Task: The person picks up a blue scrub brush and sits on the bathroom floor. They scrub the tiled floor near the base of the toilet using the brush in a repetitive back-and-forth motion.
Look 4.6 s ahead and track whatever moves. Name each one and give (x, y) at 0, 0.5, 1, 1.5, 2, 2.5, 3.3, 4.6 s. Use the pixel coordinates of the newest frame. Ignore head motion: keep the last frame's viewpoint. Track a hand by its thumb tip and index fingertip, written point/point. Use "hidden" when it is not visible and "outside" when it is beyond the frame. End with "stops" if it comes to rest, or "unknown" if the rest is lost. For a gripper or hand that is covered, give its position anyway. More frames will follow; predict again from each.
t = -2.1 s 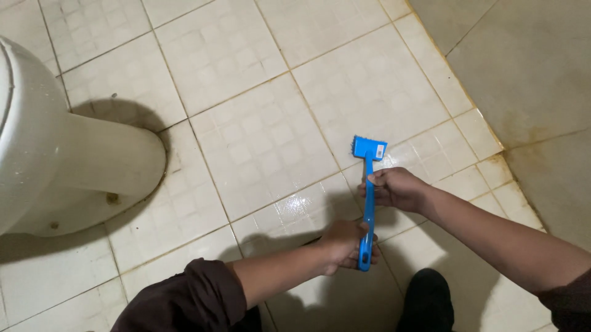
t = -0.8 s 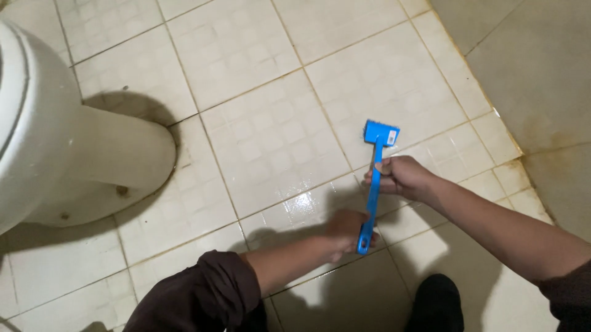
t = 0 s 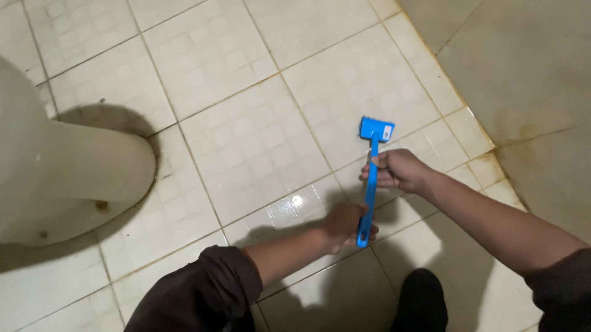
blue long-handled scrub brush: (373, 171) (373, 163) (365, 191) (389, 173) (413, 172) (356, 184) (375, 181) (314, 183)
left hand: (365, 207)/(372, 219) (364, 196)/(371, 207) (359, 229)/(366, 241) (379, 207)/(385, 221) (400, 207)/(404, 221) (353, 220)/(361, 233) (370, 212)/(378, 224) (317, 214)/(325, 221)
right hand: (376, 158)/(368, 164) (377, 151)/(368, 159) (367, 180)/(359, 187) (393, 162)/(383, 169) (417, 162)/(408, 166) (355, 173)/(350, 176) (376, 169)/(370, 173) (310, 167)/(306, 173)

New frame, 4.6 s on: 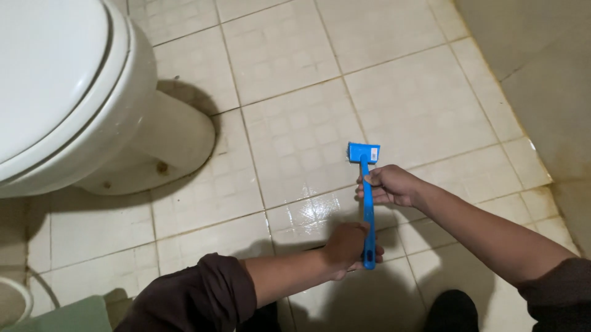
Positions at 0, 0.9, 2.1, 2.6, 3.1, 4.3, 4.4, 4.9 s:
blue long-handled scrub brush: (368, 194) (456, 196) (364, 179) (420, 180) (459, 185) (461, 161) (467, 152) (448, 168)
left hand: (366, 226)/(374, 235) (444, 227)/(448, 244) (364, 212)/(373, 223) (415, 213)/(422, 230) (447, 223)/(452, 238) (447, 203)/(447, 210) (452, 196)/(454, 203) (432, 230)/(435, 229)
right hand: (366, 176)/(359, 181) (460, 180)/(447, 183) (364, 163)/(356, 167) (423, 164)/(412, 166) (465, 172)/(452, 171) (465, 147)/(458, 151) (471, 139)/(465, 141) (452, 154)/(449, 158)

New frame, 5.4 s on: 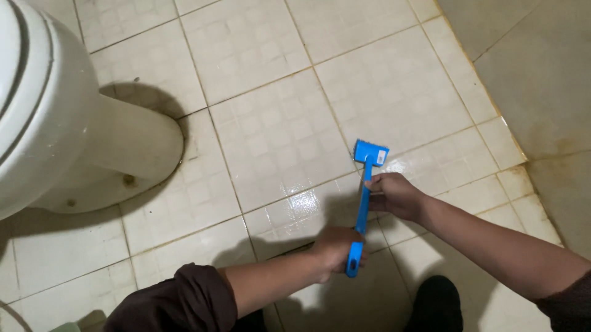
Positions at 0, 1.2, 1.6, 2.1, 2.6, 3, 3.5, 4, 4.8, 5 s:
blue long-handled scrub brush: (366, 195) (391, 173) (369, 179) (402, 184) (440, 180) (405, 176) (383, 178) (421, 143) (370, 174) (349, 190)
left hand: (360, 238)/(362, 242) (381, 208)/(382, 217) (361, 213)/(364, 225) (390, 219)/(392, 228) (419, 215)/(420, 228) (391, 207)/(394, 220) (373, 213)/(378, 226) (404, 177)/(407, 190) (358, 203)/(366, 212) (340, 221)/(352, 227)
right hand: (366, 183)/(366, 186) (397, 158)/(390, 161) (372, 166)/(370, 170) (405, 170)/(399, 175) (446, 168)/(443, 169) (410, 160)/(403, 163) (386, 165)/(380, 168) (427, 130)/(422, 131) (375, 156)/(365, 160) (351, 172)/(342, 176)

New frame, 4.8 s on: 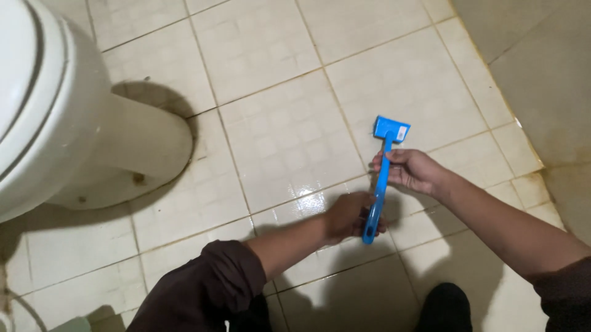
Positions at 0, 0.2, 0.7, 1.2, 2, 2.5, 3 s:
blue long-handled scrub brush: (384, 169) (363, 184) (347, 154) (335, 147) (344, 202) (357, 163) (368, 157)
left hand: (373, 197)/(380, 207) (355, 214)/(366, 220) (344, 181)/(359, 189) (333, 172)/(347, 181) (346, 225)/(359, 232) (354, 182)/(366, 195) (361, 178)/(375, 193)
right hand: (390, 151)/(378, 156) (365, 167)/(355, 170) (348, 139)/(340, 143) (335, 132)/(327, 135) (340, 180)/(332, 186) (358, 144)/(350, 148) (370, 140)/(362, 143)

